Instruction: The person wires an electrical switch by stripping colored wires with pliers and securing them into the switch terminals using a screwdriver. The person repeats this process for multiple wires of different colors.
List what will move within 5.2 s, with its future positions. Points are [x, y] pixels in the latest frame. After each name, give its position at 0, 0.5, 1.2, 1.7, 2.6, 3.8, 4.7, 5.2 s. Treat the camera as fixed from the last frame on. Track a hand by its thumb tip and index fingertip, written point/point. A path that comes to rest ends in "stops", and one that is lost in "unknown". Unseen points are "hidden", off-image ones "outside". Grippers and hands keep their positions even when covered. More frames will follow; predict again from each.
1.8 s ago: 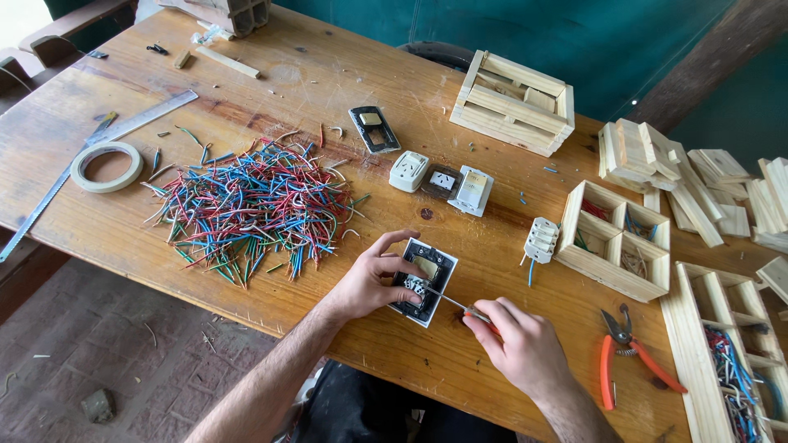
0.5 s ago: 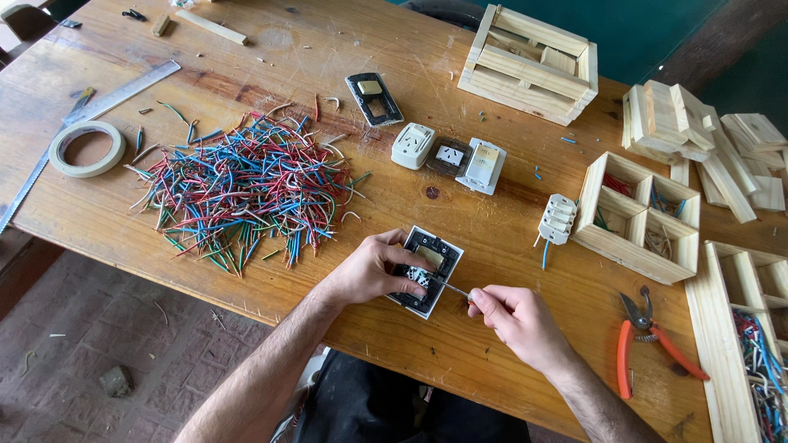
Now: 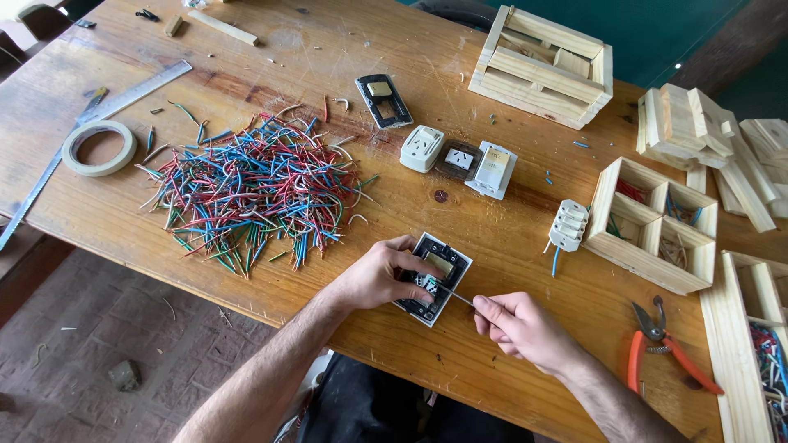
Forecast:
orange-handled screwdriver: [475, 306] [477, 303] [472, 311] [478, 323] [487, 293] hidden [489, 305] [489, 305]
left hand: [431, 301]/[441, 275] [431, 299]/[441, 273] [427, 307]/[437, 282] [428, 309]/[439, 284] [420, 277]/[441, 241] [416, 271]/[431, 238] [414, 258]/[428, 243] [418, 265]/[431, 244]
right hand: [477, 299]/[485, 335] [471, 314]/[486, 308] [460, 319]/[471, 308] [466, 302]/[470, 329] [469, 285]/[473, 265] [456, 258]/[451, 247] [440, 290]/[452, 249] [448, 288]/[459, 260]

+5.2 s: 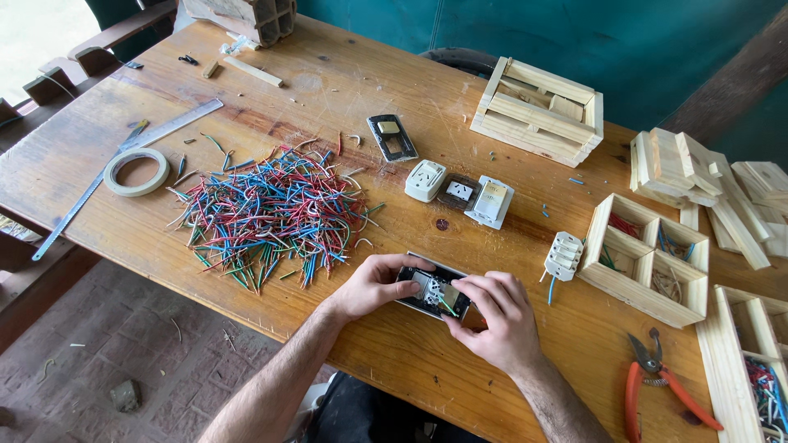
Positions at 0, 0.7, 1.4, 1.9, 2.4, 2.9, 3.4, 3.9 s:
black switch plate with white rim: [433, 289] [429, 310] stops
short red wire: hidden hidden hidden hidden hidden [337, 223] [446, 251] [454, 241]
left hand: [419, 287]/[432, 268] [415, 280]/[427, 271] [412, 270]/[422, 267] [413, 258]/[420, 261] [404, 244]/[409, 248] [411, 248]/[412, 249] [440, 255]/[439, 248] [466, 255]/[467, 233]
right hand: [446, 309]/[457, 282] [428, 328]/[448, 304] [452, 326]/[468, 296] [412, 267]/[410, 259] [339, 251]/[339, 248] [347, 227]/[347, 220] [453, 260]/[455, 249] [484, 251]/[483, 248]

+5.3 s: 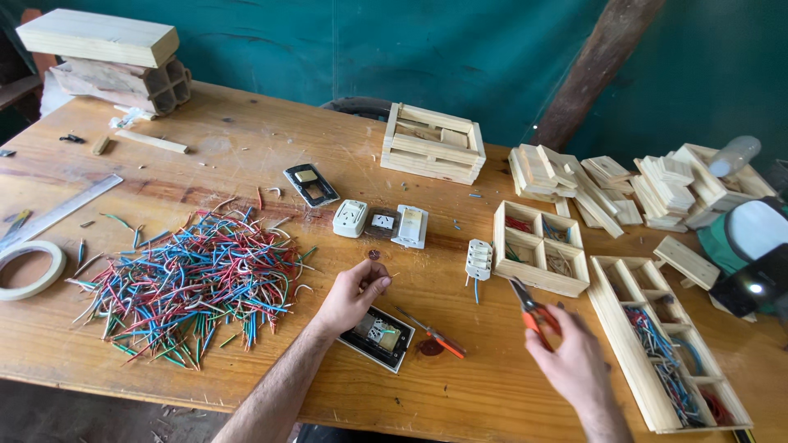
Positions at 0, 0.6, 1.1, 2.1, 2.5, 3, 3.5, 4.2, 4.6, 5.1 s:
orange-handled cutting pliers: [534, 313] [415, 290] stops
short red wire: [379, 279] [374, 263] [376, 267] stops
left hand: [389, 280]/[386, 285] [377, 264]/[376, 271] [381, 268]/[380, 275] stops
right hand: [530, 334]/[537, 313] [414, 304]/[414, 288] [418, 306]/[418, 288] [418, 308]/[418, 297] [417, 308]/[421, 299] [419, 310]/[424, 296] [425, 314]/[418, 288] [418, 310]/[416, 284] [417, 313]/[414, 287] [420, 309]/[420, 286]

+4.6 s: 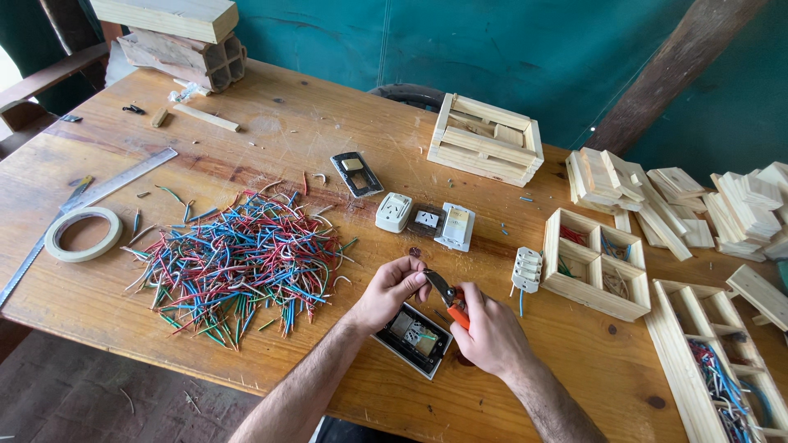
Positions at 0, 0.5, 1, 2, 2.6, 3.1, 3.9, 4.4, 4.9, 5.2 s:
right hand: [459, 322]/[458, 293] [462, 317]/[464, 293] [473, 320]/[471, 294] [469, 323]/[467, 297] [473, 322]/[468, 299] [468, 323]/[465, 300] [469, 322]/[466, 303] stops

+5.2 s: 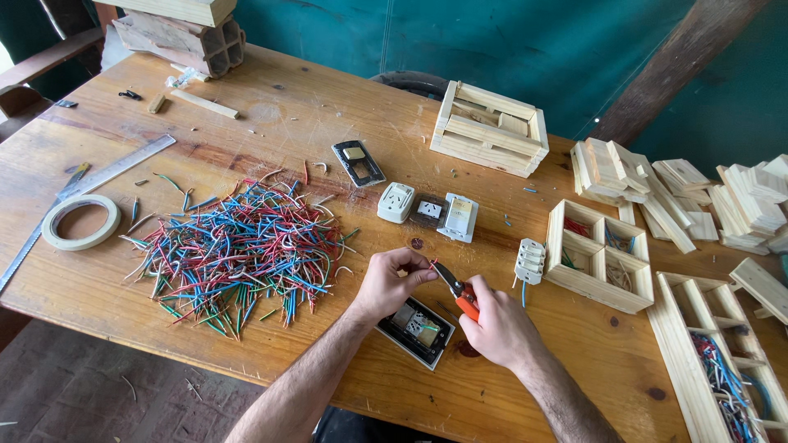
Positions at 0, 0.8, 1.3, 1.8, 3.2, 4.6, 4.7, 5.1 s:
left hand: [438, 276]/[429, 271] [441, 280]/[429, 273] [436, 275]/[433, 273] [439, 275]/[433, 269] [436, 274]/[434, 274] [434, 275]/[440, 276] [433, 277]/[440, 277] [437, 272]/[445, 271]
right hand: [470, 315]/[468, 300] [472, 311]/[474, 299] [471, 313]/[471, 297] [472, 315]/[469, 289] [473, 320]/[471, 295] [478, 327]/[474, 315] [477, 326]/[472, 316] [464, 326]/[462, 321]

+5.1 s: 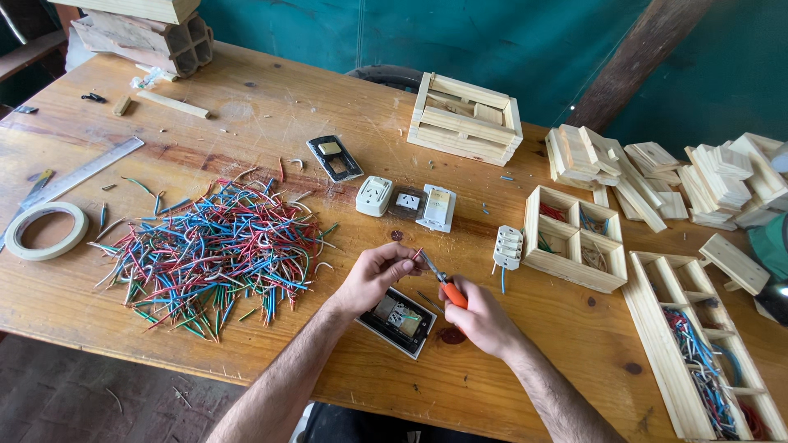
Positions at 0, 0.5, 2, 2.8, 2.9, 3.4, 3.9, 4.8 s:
orange-handled cutting pliers: [449, 287] [475, 279] [575, 322] stops
short red wire: [415, 256] [411, 257] [426, 281] [421, 274] [419, 270] [419, 268] [419, 268] [463, 271]
left hand: [417, 262]/[425, 261] [411, 264]/[424, 247] [422, 280]/[420, 275] [419, 272]/[415, 269] [417, 269]/[413, 268] [415, 267]/[411, 265] [415, 266]/[411, 264] [417, 327]/[429, 281]
right hand: [446, 313]/[444, 309] [467, 301]/[464, 295] [458, 282]/[448, 279] [420, 283]/[423, 278] [426, 270]/[420, 279] [426, 266]/[419, 277] [425, 274]/[427, 271] [449, 276]/[452, 266]

